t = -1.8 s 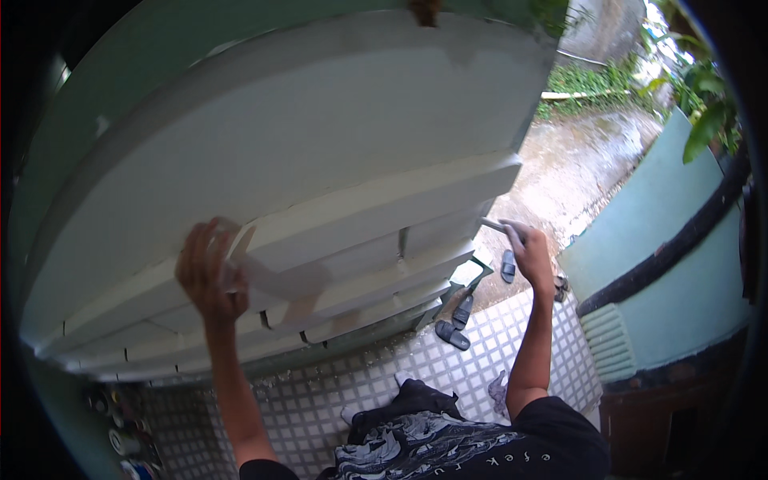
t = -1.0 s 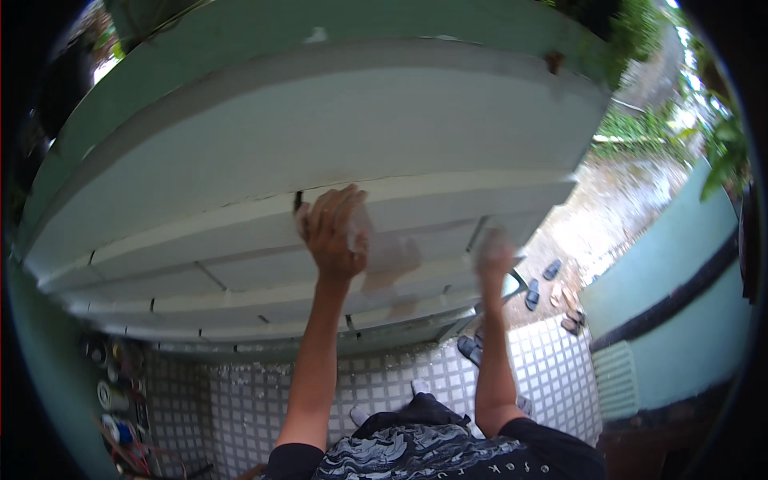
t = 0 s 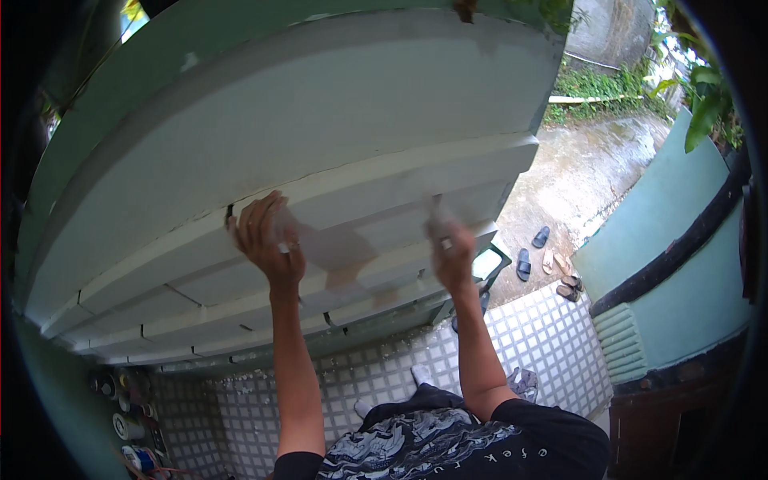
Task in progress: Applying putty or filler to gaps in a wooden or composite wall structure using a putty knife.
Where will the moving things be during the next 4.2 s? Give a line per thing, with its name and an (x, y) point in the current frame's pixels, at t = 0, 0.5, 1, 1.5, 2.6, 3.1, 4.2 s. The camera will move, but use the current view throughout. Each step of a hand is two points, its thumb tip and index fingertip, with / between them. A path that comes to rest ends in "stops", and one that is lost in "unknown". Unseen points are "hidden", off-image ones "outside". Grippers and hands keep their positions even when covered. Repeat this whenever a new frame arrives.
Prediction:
narrow pale brush-like hand tool: (434, 211) (524, 191) (447, 228) (378, 239) (304, 263) (413, 269) (487, 267)
small dusty sandpaper piece: (286, 230) (281, 228) (282, 230) (247, 217) (227, 236) (226, 237) (222, 242)
left hand: (292, 230)/(281, 202) (282, 233)/(272, 204) (285, 230)/(274, 202) (251, 217)/(252, 202) (224, 230)/(222, 217) (219, 234)/(220, 217) (205, 243)/(202, 219)
right hand: (444, 220)/(441, 209) (523, 199)/(530, 185) (472, 224)/(467, 212) (393, 239)/(388, 218) (313, 262)/(315, 285) (418, 276)/(418, 255) (492, 263)/(492, 260)

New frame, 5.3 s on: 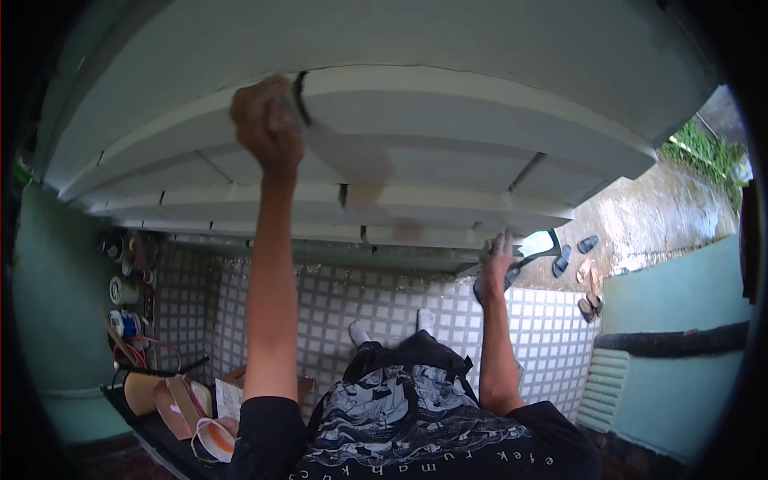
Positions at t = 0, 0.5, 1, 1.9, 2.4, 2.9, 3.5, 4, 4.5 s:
narrow pale brush-like hand tool: (505, 238) (352, 241) (562, 252) (541, 244) (540, 245) (427, 251) (393, 225) (361, 257) (557, 245)
left hand: (270, 110)/(276, 85) (285, 112)/(291, 87) (279, 115)/(286, 87) (266, 119)/(266, 85) (269, 116)/(271, 84) (283, 111)/(284, 91) stops
right hand: (500, 233)/(500, 225) (350, 245)/(348, 234) (559, 256)/(552, 251) (530, 244)/(520, 245) (529, 246)/(519, 254) (452, 245)/(446, 250) (387, 234)/(385, 239) (369, 261)/(372, 255) (536, 241)/(535, 235)

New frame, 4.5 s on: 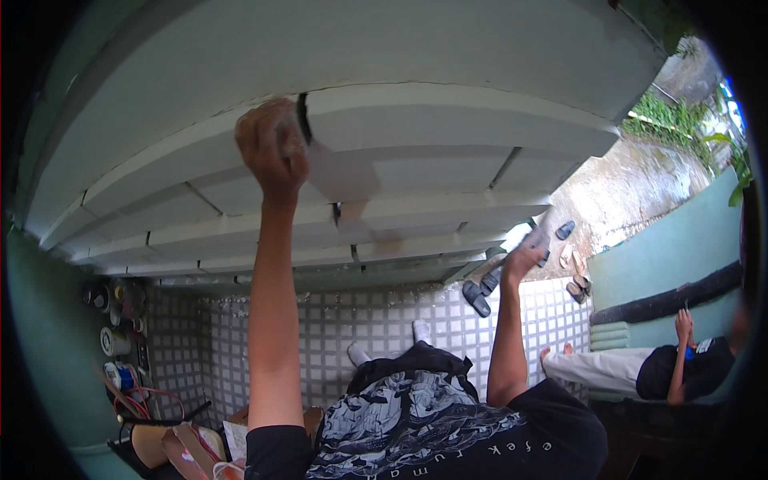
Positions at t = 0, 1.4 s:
narrow pale brush-like hand tool: (540, 229) (558, 220)
left hand: (291, 132)/(288, 108) (267, 135)/(262, 106)
right hand: (521, 229)/(519, 224) (556, 227)/(555, 223)

